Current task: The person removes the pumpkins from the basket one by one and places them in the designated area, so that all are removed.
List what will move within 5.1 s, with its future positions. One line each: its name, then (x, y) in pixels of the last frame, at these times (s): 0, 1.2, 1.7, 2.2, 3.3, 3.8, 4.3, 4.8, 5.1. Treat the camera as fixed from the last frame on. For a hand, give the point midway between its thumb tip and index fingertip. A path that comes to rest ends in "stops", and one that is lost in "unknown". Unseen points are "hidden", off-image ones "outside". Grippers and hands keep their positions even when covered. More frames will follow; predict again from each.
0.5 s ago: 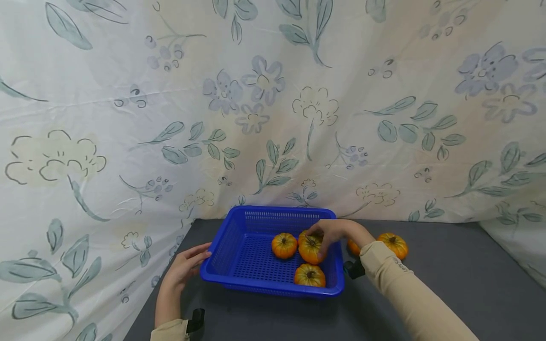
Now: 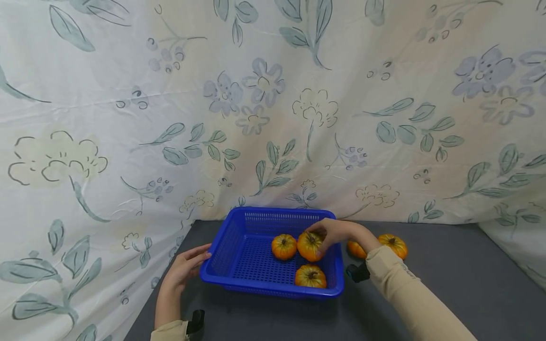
small orange pumpkin: (311, 246) (333, 225) (356, 221) (382, 222) (417, 239) (421, 248) stops
right hand: (311, 244) (336, 223) (361, 220) (386, 219) (425, 236) (430, 245) (429, 245) (425, 228) (413, 217)

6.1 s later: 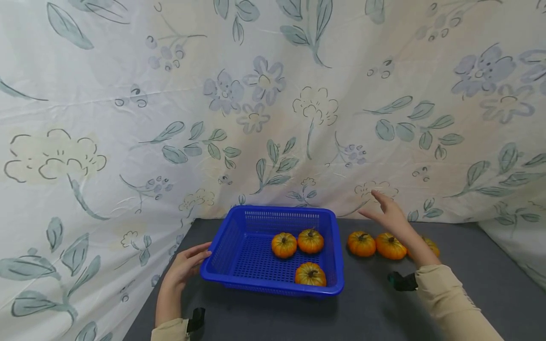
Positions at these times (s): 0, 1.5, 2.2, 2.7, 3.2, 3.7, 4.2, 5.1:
right hand: (369, 200) (309, 200) (292, 213) (286, 229) (282, 239) (283, 241) (282, 243) (283, 246)

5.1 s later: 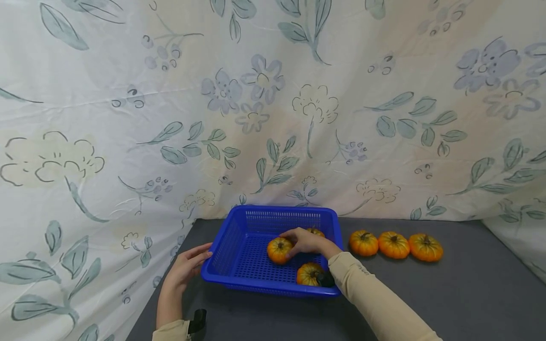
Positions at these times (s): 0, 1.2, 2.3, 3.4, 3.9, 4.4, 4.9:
small orange pumpkin: (280, 250) (272, 234) (298, 222) (347, 231) (357, 244) (359, 255) (361, 263)
right hand: (284, 248) (279, 231) (305, 219) (358, 228) (367, 243) (369, 251) (369, 257)

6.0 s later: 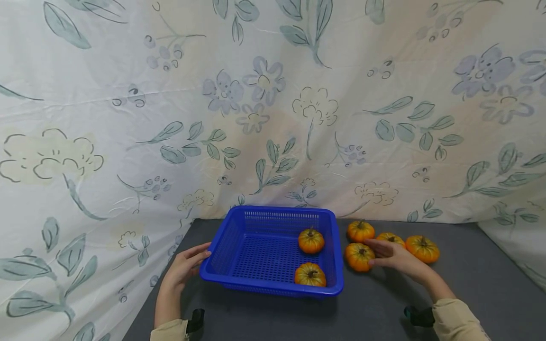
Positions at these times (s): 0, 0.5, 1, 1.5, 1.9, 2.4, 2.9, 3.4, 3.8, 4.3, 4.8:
right hand: (369, 251) (368, 241) (353, 226) (334, 213) (317, 210) (305, 211) (309, 219) (310, 231) (311, 231) (307, 238) (307, 241)

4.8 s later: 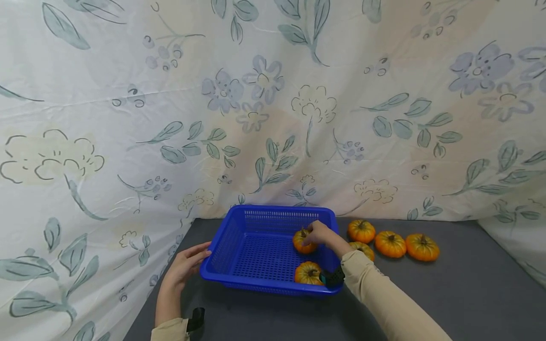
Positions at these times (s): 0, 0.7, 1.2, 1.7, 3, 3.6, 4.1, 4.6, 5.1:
small orange pumpkin: (305, 242) (300, 246) (297, 247) (295, 244) (298, 223) (315, 223) (333, 225) (353, 233) (373, 243)
right hand: (307, 239) (302, 245) (303, 247) (300, 245) (304, 221) (321, 221) (340, 224) (362, 231) (383, 241)

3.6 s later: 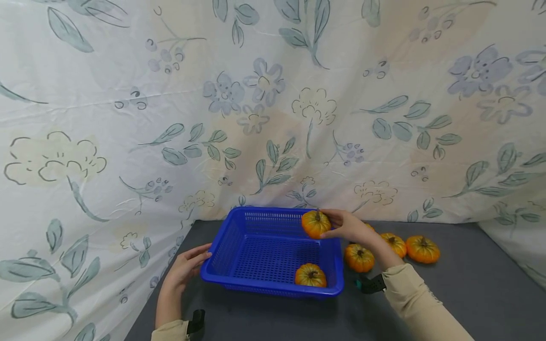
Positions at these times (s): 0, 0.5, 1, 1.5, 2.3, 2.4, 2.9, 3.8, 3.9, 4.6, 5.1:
small orange pumpkin: (316, 224) (333, 226) (353, 234) (373, 244) (385, 260) (386, 260) (389, 262) stops
right hand: (322, 223) (341, 225) (362, 232) (383, 243) (394, 256) (395, 257) (398, 260) (399, 256) (398, 253) (376, 226) (353, 217)

